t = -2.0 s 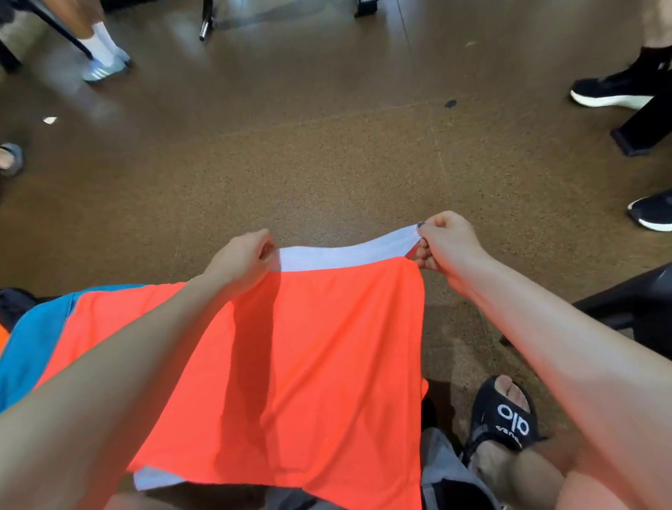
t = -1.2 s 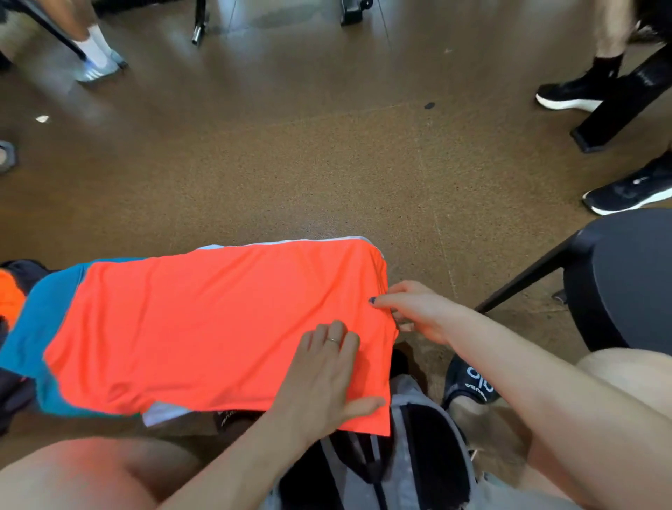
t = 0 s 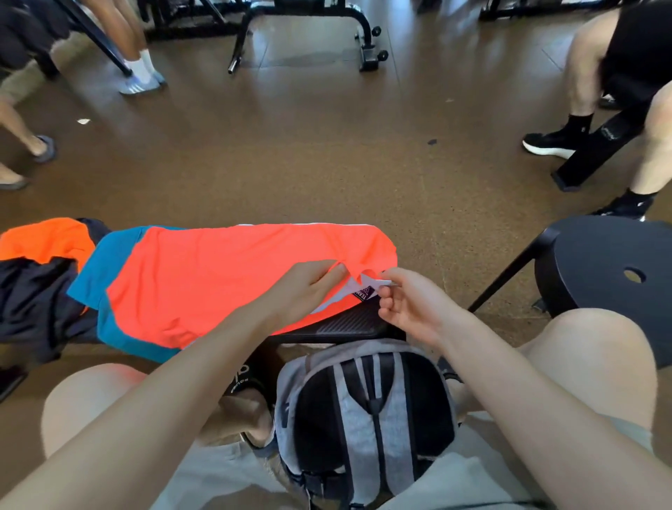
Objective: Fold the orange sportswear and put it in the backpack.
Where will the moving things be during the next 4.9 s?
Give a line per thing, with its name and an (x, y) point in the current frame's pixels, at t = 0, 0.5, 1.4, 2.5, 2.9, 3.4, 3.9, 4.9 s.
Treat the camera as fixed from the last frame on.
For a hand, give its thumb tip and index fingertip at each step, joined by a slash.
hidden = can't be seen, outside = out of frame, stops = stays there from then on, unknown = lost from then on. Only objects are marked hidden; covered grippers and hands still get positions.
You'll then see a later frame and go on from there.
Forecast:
orange sports shirt with teal collar and sleeves: (239, 279) (244, 285) (230, 275) (254, 295) (251, 296) (250, 299) (248, 301) (243, 303)
left hand: (345, 266)/(327, 288) (280, 370)/(277, 336) (261, 290)/(243, 288) (242, 365)/(229, 343) (250, 337)/(246, 342) (229, 361)/(228, 356) (248, 355)/(251, 355) (288, 358)/(292, 355)
right hand: (377, 277)/(379, 280) (392, 330)/(410, 323) (373, 227)/(383, 240) (395, 349)/(406, 341) (392, 355)/(403, 337) (405, 355)/(408, 334) (386, 378)/(420, 340) (391, 366)/(410, 352)

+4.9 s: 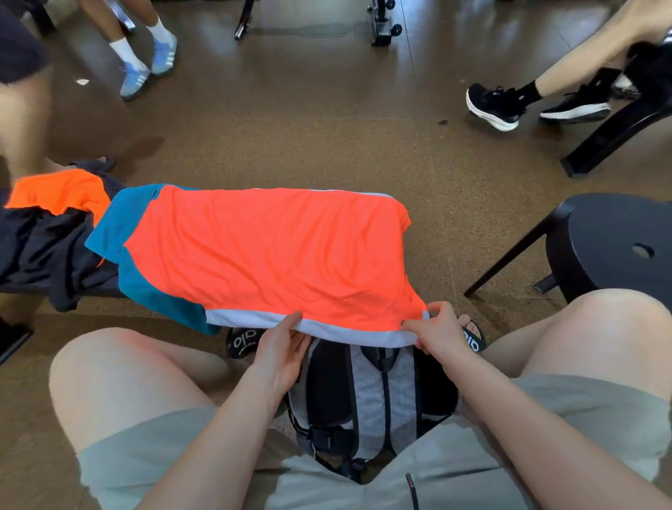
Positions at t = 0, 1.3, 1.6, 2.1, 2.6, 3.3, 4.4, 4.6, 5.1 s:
left hand: (305, 315)/(309, 313) (269, 323)/(275, 320) (297, 314)/(298, 316) (285, 325)/(287, 321) (275, 332)/(277, 321) (254, 302)/(253, 317) (208, 308)/(197, 314) (177, 280)/(173, 290) (140, 287)/(143, 301)
right hand: (405, 327)/(422, 315) (428, 276)/(427, 273) (430, 294)/(428, 295) (432, 304)/(433, 301) (425, 330)/(423, 324) (404, 303)/(419, 302) (386, 286)/(394, 255) (333, 276)/(333, 253) (281, 279)/(280, 260)

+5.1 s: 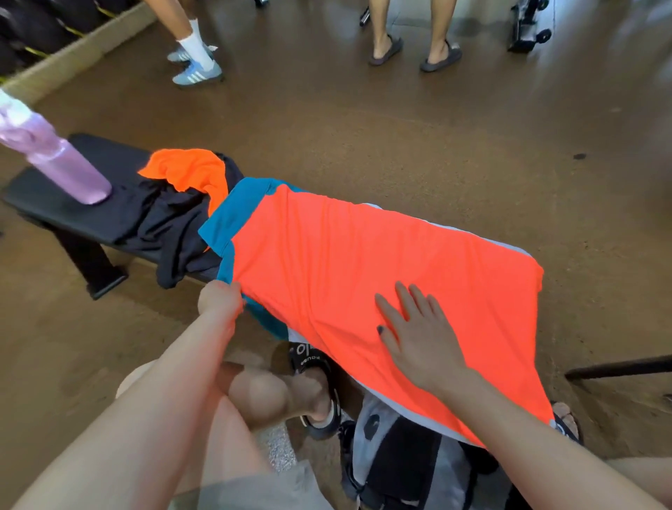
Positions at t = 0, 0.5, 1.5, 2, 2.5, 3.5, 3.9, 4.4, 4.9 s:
orange sports shirt with teal collar and sleeves: (362, 294) (357, 289) (352, 286) (345, 280) (337, 272) (341, 258) (346, 264) (355, 263) (360, 255)
left hand: (235, 284)/(234, 298) (221, 254)/(197, 250) (263, 223)/(259, 204) (275, 189)/(272, 177) (295, 179)/(286, 184) (293, 171)/(304, 156) (288, 180)/(294, 164) (287, 180)/(296, 161) (295, 177)/(314, 156)
right hand: (384, 326)/(383, 298) (366, 296)/(367, 269) (330, 223)/(330, 206) (327, 189)/(327, 198) (319, 197)/(310, 199) (320, 209)/(324, 209) (344, 180)/(341, 167) (370, 163)/(364, 135) (325, 188)/(308, 172)

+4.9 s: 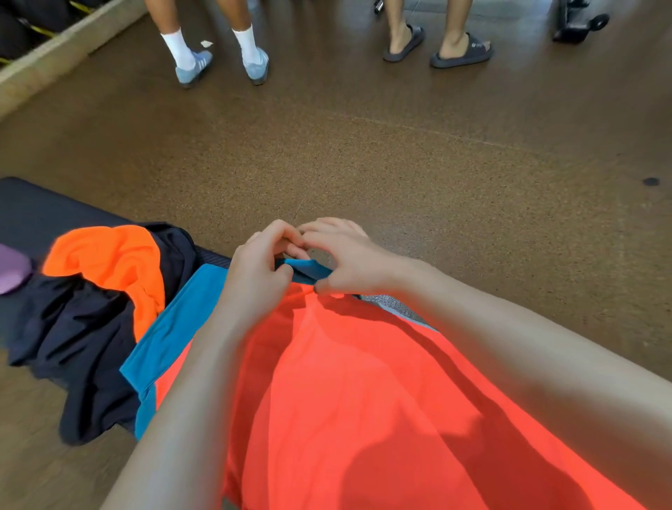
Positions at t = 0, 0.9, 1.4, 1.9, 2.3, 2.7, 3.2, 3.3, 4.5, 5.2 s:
orange sports shirt with teal collar and sleeves: (373, 415) (374, 417) (375, 428) (377, 427) (379, 432) (376, 430) (375, 430) (374, 434) (398, 496) (408, 490)
left hand: (275, 276)/(302, 247) (248, 282)/(259, 272) (257, 292)/(271, 292) (323, 291)/(312, 277) (311, 291)/(308, 277) (308, 291)/(317, 282) (301, 292)/(306, 284) (293, 296)/(301, 287) (316, 405)/(319, 388) (325, 323)/(333, 310)
right hand: (321, 289)/(296, 260) (384, 262)/(370, 257) (396, 331)/(393, 334) (381, 328)/(386, 326) (383, 310)/(376, 292) (383, 332)/(359, 299) (395, 317)/(381, 296) (403, 308)/(392, 283) (536, 423)/(519, 402) (642, 406)/(639, 394)

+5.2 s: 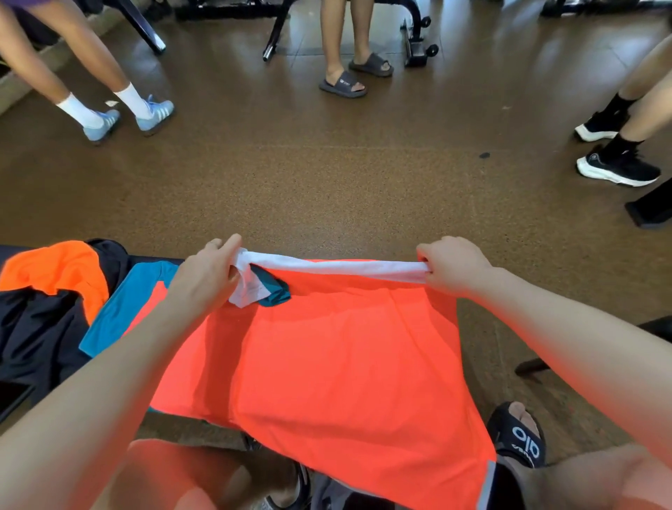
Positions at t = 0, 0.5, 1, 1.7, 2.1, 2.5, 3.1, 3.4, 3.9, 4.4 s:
orange sports shirt with teal collar and sleeves: (304, 358) (307, 365) (307, 370) (314, 369) (310, 365) (312, 362) (323, 364) (324, 365) (323, 360) (314, 370)
left hand: (230, 268)/(233, 257) (240, 295)/(227, 284) (227, 333)/(221, 324) (257, 289)/(255, 284) (252, 281)/(252, 281) (260, 264)/(260, 260) (383, 281)/(374, 282) (391, 278)/(378, 279) (416, 304)/(409, 279) (310, 314)/(289, 283)
right hand: (426, 268)/(426, 264) (488, 315)/(484, 304) (486, 371)/(479, 352) (428, 315)/(423, 301) (434, 296)/(436, 299) (449, 286)/(445, 284) (471, 301)/(468, 301) (467, 297)/(460, 295) (467, 306)/(466, 301) (477, 311)/(481, 295)

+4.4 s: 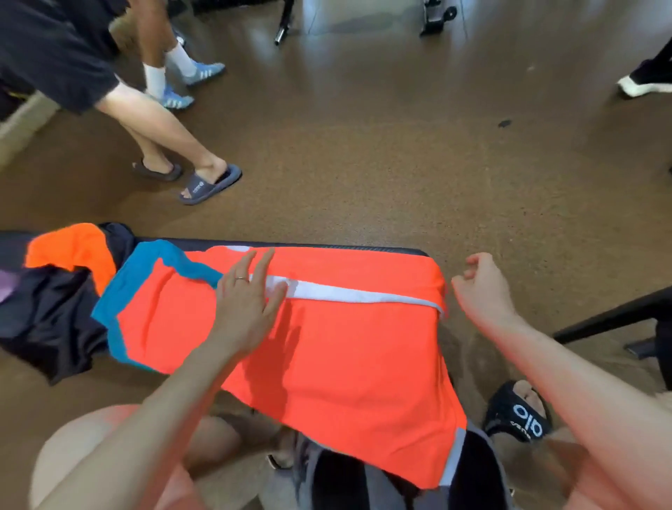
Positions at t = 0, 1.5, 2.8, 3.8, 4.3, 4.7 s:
orange sports shirt with teal collar and sleeves: (289, 336) (265, 342) (261, 344) (269, 342) (274, 340) (277, 339)
left hand: (282, 284)/(267, 256) (150, 405)/(152, 400) (107, 397)/(130, 365) (124, 357)/(106, 371) (127, 351)/(115, 364) (138, 366)/(128, 358)
right hand: (460, 282)/(466, 267) (150, 468)/(176, 419) (147, 438)/(147, 430) (220, 398)/(217, 399) (233, 401)/(229, 395) (235, 401)/(238, 404)

